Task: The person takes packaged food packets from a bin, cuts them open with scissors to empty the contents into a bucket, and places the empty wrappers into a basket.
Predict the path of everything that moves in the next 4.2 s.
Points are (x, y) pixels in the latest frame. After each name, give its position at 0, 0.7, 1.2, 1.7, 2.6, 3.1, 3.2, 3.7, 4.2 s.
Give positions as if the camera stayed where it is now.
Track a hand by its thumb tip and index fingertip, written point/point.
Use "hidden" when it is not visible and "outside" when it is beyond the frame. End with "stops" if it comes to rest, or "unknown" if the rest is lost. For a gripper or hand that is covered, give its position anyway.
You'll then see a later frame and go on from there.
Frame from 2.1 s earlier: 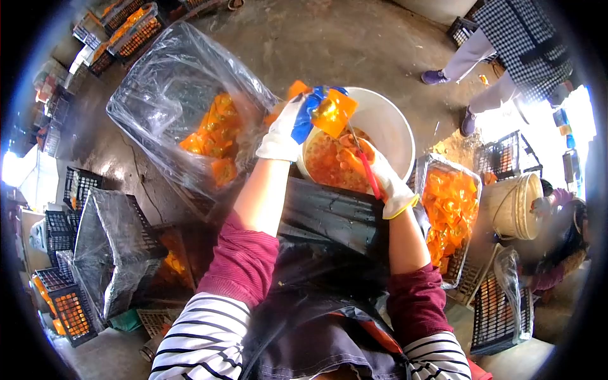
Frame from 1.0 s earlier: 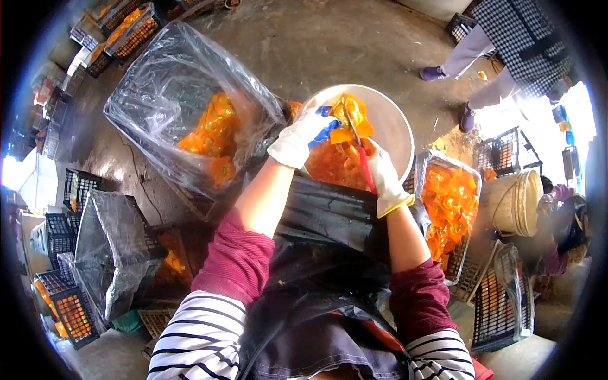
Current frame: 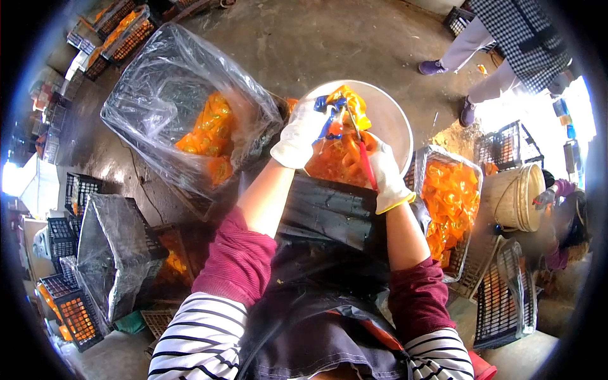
red-handled scissors: (361, 143) (439, 176) (453, 160) (441, 163) (403, 157) (386, 172) (399, 168) (388, 130) (367, 115)
bunch of orange food packets: (349, 106) (473, 145) hidden hidden hidden hidden hidden hidden hidden
bunch of orange food packets: hidden hidden hidden hidden hidden hidden hidden (212, 118) (227, 116)
left hand: (337, 103)/(339, 98) (329, 117)/(336, 108) (365, 163)/(367, 155) (366, 121)/(368, 124) (500, 229)/(506, 217) (471, 154)/(478, 158) (436, 125)/(446, 129) (194, 99)/(189, 96) (239, 122)/(230, 108)
right hand: (351, 143)/(349, 137) (459, 155)/(447, 141) (472, 158)/(459, 141) (465, 154)/(451, 148) (407, 151)/(399, 140) (392, 141)/(388, 129) (405, 143)/(395, 140) (383, 104)/(368, 106) (367, 95)/(355, 100)

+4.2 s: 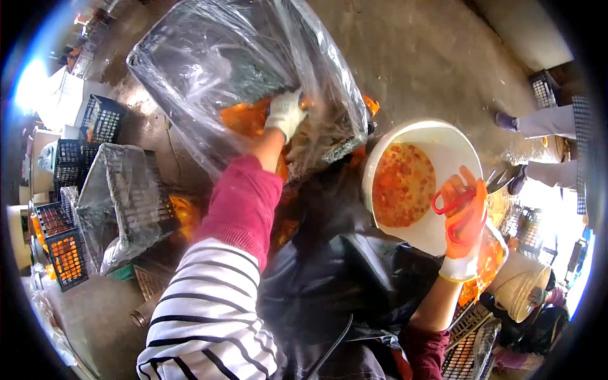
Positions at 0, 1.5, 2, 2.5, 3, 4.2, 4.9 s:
red-handled scissors: (467, 199) (433, 222) (444, 214) (437, 216) (432, 211) (431, 212) (444, 226)
bunch of orange food packets: (296, 101) (427, 179) (458, 192) (441, 183) (433, 182) (441, 204) (456, 196)
left hand: (307, 111)/(301, 90) (424, 144)/(420, 142) (441, 185)/(447, 153) (417, 169)/(418, 153) (413, 171)/(411, 166) (420, 180)/(424, 163) (445, 167)/(446, 157)
right hand: (481, 182)/(461, 170) (427, 220)/(432, 202) (439, 213)/(443, 202) (432, 212)/(433, 196) (424, 207)/(421, 198) (425, 210)/(424, 201) (434, 223)/(430, 213)

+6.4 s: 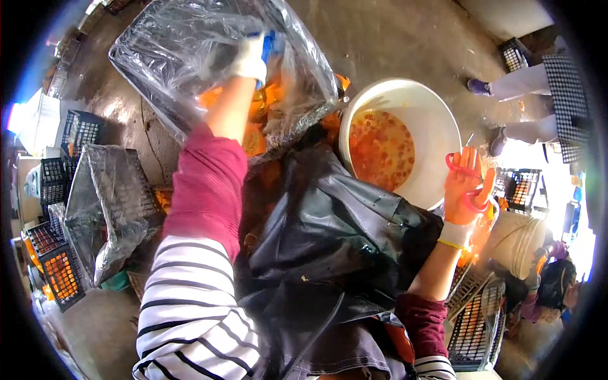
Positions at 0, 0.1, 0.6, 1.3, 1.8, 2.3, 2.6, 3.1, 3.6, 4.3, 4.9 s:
red-handled scissors: (472, 179) (473, 178) (471, 189) (464, 178) (461, 182) (459, 178) (463, 186) (465, 189) (462, 186) (425, 173) (429, 177)
clear plastic bin liner: (228, 71) (232, 72) (227, 74) (222, 71) (227, 70) (226, 73) (221, 71) (207, 73) stops
orange food packet: (253, 141) (253, 141) (253, 141) (253, 141) (253, 141) (219, 151) (196, 159) (163, 172) (190, 166) (410, 117) (421, 131)
left hand: (262, 27)/(262, 32) (257, 1)/(261, 10) (222, 36)/(231, 27) (370, 86)/(363, 76) (275, 87)/(271, 76) (268, 149)/(271, 138) (259, 175)/(256, 159) (141, 172)/(152, 155) (188, 183)/(187, 151) (412, 106)/(415, 101) (413, 140)/(414, 116)
right hand: (494, 174)/(477, 153) (496, 170)/(480, 156) (488, 186)/(474, 164) (482, 174)/(466, 155) (481, 173)/(462, 156) (473, 167)/(455, 152) (475, 178)/(460, 161) (477, 184)/(465, 166) (471, 179)/(459, 162) (422, 168)/(416, 154) (421, 169)/(419, 155)

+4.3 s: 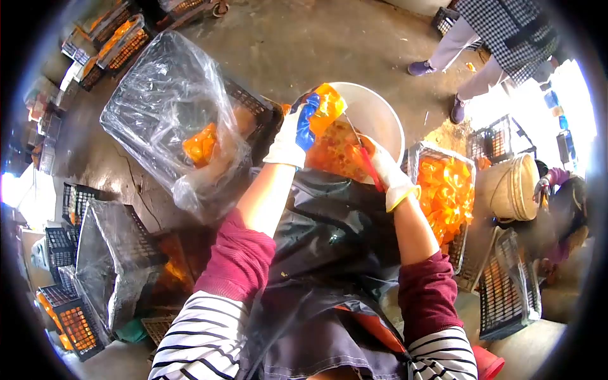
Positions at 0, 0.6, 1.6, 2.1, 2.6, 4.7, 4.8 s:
red-handled scissors: (362, 149) (363, 149) (354, 149) (354, 148) (357, 145) (404, 142) (406, 143)
clear plastic bin liner: (173, 122) (173, 122) (173, 122) (173, 122) (173, 122) (188, 112) (192, 111)
orange food packet: (326, 107) (344, 116) (340, 115) (340, 119) (341, 114) hidden hidden
left hand: (316, 97)/(323, 93) (336, 125)/(332, 107) (325, 118)/(321, 109) (323, 115)/(322, 109) (325, 109)/(325, 99) (292, 102)/(298, 108) (292, 90)/(296, 97)
right hand: (356, 146)/(349, 137) (351, 144)/(348, 135) (342, 152)/(346, 146) (342, 152)/(344, 145) (346, 147)/(345, 144) (420, 121)/(407, 126) (422, 123)/(410, 129)

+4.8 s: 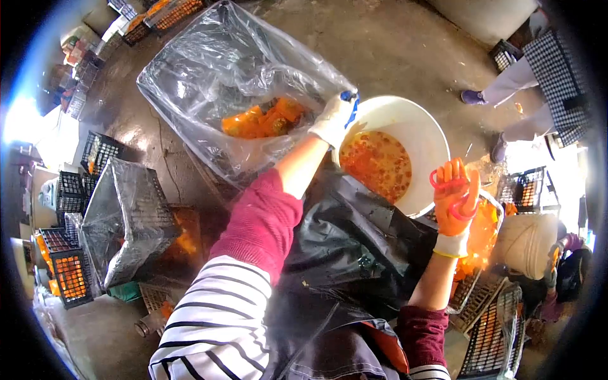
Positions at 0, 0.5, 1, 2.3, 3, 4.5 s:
red-handled scissors: (459, 186) (464, 178) (459, 191) (447, 189) (435, 166) (408, 185)
clear plastic bin liner: (242, 92) (236, 91) (229, 99) stops
bunch of orange food packets: hidden hidden hidden (265, 127) (280, 113) (379, 137)
left hand: (353, 95)/(355, 102) (320, 126)/(324, 114) (269, 215)/(275, 203) (259, 215)/(263, 210) (290, 125)/(280, 121) (372, 118)/(378, 119)
right hand: (479, 171)/(466, 173) (481, 164)/(464, 162) (476, 179)/(457, 167) (459, 179)/(446, 168) (442, 150)/(432, 146) (399, 184)/(402, 167)

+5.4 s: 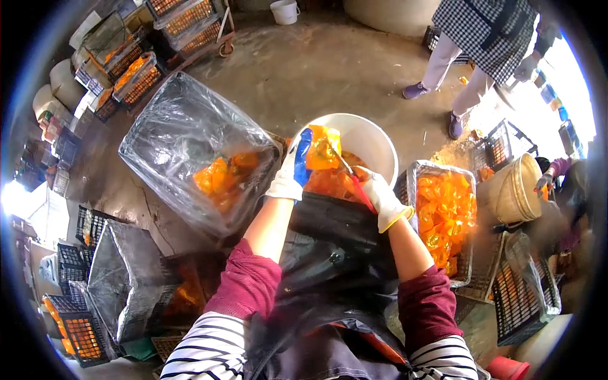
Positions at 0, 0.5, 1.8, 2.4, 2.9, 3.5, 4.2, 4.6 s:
left hand: (314, 136)/(323, 129) (320, 155)/(320, 146) (314, 152)/(313, 142) (325, 152)/(323, 141) (320, 155)/(318, 139) (321, 151)/(322, 138) (317, 154)/(315, 143) (331, 150)/(325, 137)

